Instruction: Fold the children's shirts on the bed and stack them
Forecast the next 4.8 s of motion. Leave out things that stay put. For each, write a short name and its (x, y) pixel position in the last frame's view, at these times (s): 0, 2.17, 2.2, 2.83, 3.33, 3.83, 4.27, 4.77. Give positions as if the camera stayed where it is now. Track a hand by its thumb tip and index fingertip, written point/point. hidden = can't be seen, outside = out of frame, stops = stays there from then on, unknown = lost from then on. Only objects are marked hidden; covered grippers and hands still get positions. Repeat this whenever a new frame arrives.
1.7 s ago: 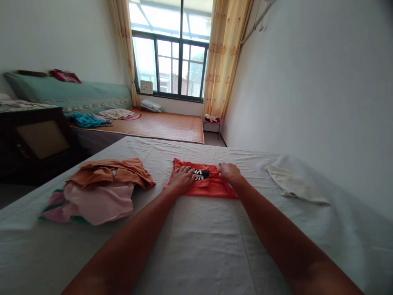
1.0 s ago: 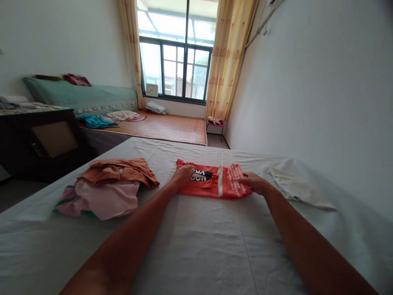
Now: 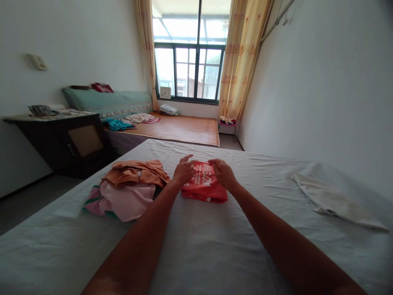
red shirt with white lettering: (204, 182) (361, 201) (360, 201) (355, 201) stops
orange cartoon T-shirt: (136, 173) (136, 173) (136, 173) (150, 175) (165, 163) (240, 182) (237, 182) (247, 184)
left hand: (193, 170)/(198, 164) (200, 174)/(200, 169) (200, 175)/(200, 169) (154, 181)/(159, 178) (186, 140)/(186, 141) (251, 166)/(249, 162) (201, 161)/(198, 159) (198, 163)/(195, 155)
right hand: (212, 166)/(208, 164) (315, 201)/(310, 186) (314, 199)/(309, 185) (247, 200)/(236, 197) (250, 194)/(243, 191) (262, 184)/(263, 171) (278, 175)/(277, 170) (281, 178)/(274, 175)

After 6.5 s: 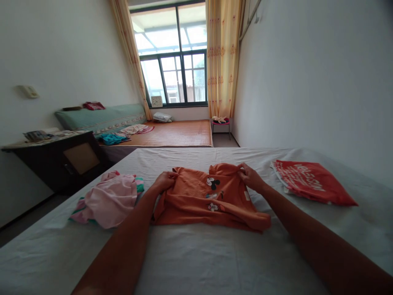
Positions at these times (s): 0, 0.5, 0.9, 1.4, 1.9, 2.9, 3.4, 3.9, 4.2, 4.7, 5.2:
orange cartoon T-shirt: (209, 197) (216, 179) (214, 179) (217, 194) (215, 192) (217, 176) (216, 177) stops
left hand: (174, 180)/(179, 174) (184, 167)/(187, 164) (173, 193)/(179, 195) (182, 195)/(186, 193) (169, 214)/(172, 215) (180, 176)/(185, 174) (194, 185)/(200, 180) (213, 180)/(213, 185) (233, 178)/(229, 177) (226, 177)/(231, 176) (231, 179)/(238, 182)
right hand: (239, 172)/(236, 171) (244, 161)/(243, 158) (258, 205)/(248, 205) (260, 196)/(254, 194) (276, 231)/(273, 230) (252, 185)/(248, 182) (232, 194)/(225, 184) (248, 176)/(249, 173) (249, 179)/(247, 175) (250, 177)/(247, 173) (251, 180)/(245, 182)

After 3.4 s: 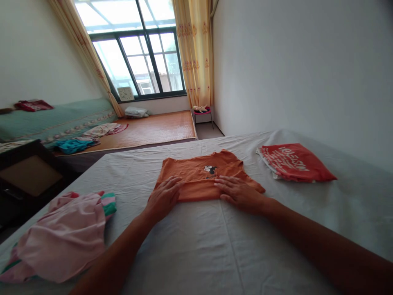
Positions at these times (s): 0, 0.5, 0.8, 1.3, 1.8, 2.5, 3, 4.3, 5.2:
left hand: (179, 192)/(186, 184) (202, 182)/(202, 186) (222, 174)/(218, 173) (215, 174)/(220, 172) (221, 176)/(228, 178) (202, 172)/(207, 174) (167, 163)/(164, 157) (157, 177)/(162, 177) (230, 194)/(230, 185)
right hand: (224, 195)/(215, 183) (237, 168)/(238, 165) (238, 171)/(236, 167) (239, 169)/(236, 166) (241, 173)/(235, 176) (241, 168)/(235, 167) (222, 153)/(225, 157) (244, 176)/(239, 181) (242, 175)/(237, 178)

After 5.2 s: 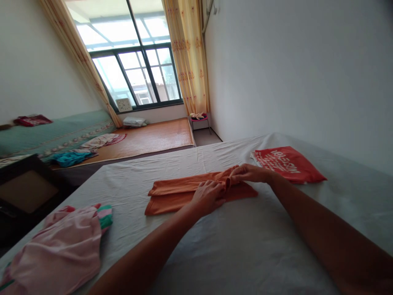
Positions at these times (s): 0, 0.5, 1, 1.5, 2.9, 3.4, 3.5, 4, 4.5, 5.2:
orange cartoon T-shirt: (198, 190) (198, 191) (199, 190) (199, 190) (199, 192) (199, 193) (201, 193) (216, 189) (229, 186) (221, 188)
left hand: (224, 201)/(224, 192) (216, 184)/(214, 177) (213, 186)/(213, 184) (210, 180)/(211, 187) (193, 186)/(188, 179) (155, 194)/(153, 192) (157, 195)/(153, 192) (185, 179)/(183, 179) (243, 173)/(238, 173) (217, 201)/(215, 186)
right hand: (234, 181)/(230, 185) (228, 176)/(233, 180) (228, 168)/(231, 172) (227, 176)/(223, 177) (218, 186)/(212, 179) (226, 179)/(222, 173) (229, 173)/(226, 168) (244, 164)/(238, 161) (246, 162)/(241, 160) (227, 177)/(226, 172)

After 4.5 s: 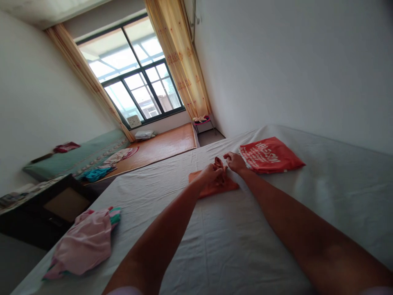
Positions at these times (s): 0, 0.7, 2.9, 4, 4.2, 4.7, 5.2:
orange cartoon T-shirt: (214, 182) (208, 184) (266, 156) stops
pink T-shirt: (84, 243) (84, 243) (91, 247) (184, 190) (185, 186) (177, 195) (187, 179)
left hand: (221, 169)/(219, 170) (200, 196)/(200, 183) (87, 232)/(90, 231) (150, 185)/(154, 186) (144, 185)/(148, 178) (136, 212)/(144, 207) (140, 181)/(144, 179)
right hand: (228, 158)/(224, 157) (212, 175)/(213, 170) (206, 185)/(204, 183) (210, 172)/(210, 167) (214, 161)/(215, 157) (208, 177)/(211, 178) (216, 158)/(217, 154)

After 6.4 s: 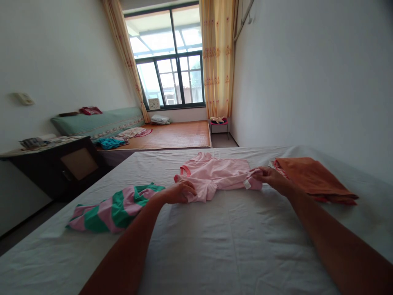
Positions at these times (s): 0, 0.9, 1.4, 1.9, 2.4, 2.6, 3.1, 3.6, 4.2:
pink T-shirt: (218, 175) (220, 198) (221, 199) (219, 181) (216, 181) (216, 180) (215, 182) (216, 183) (212, 183)
left hand: (191, 200)/(197, 194) (187, 198)/(191, 193) (166, 245)/(181, 233) (186, 176)/(186, 178) (184, 186)/(186, 174) (181, 187)/(185, 177) (184, 175)/(187, 176) (187, 180)/(188, 173) (185, 178)/(187, 176)
right hand: (255, 176)/(249, 173) (252, 185)/(249, 183) (278, 244)/(263, 227) (254, 181)/(253, 182) (251, 183)/(249, 180) (253, 187)/(252, 188) (245, 182)/(243, 176) (203, 176)/(203, 173) (210, 179)/(210, 178)

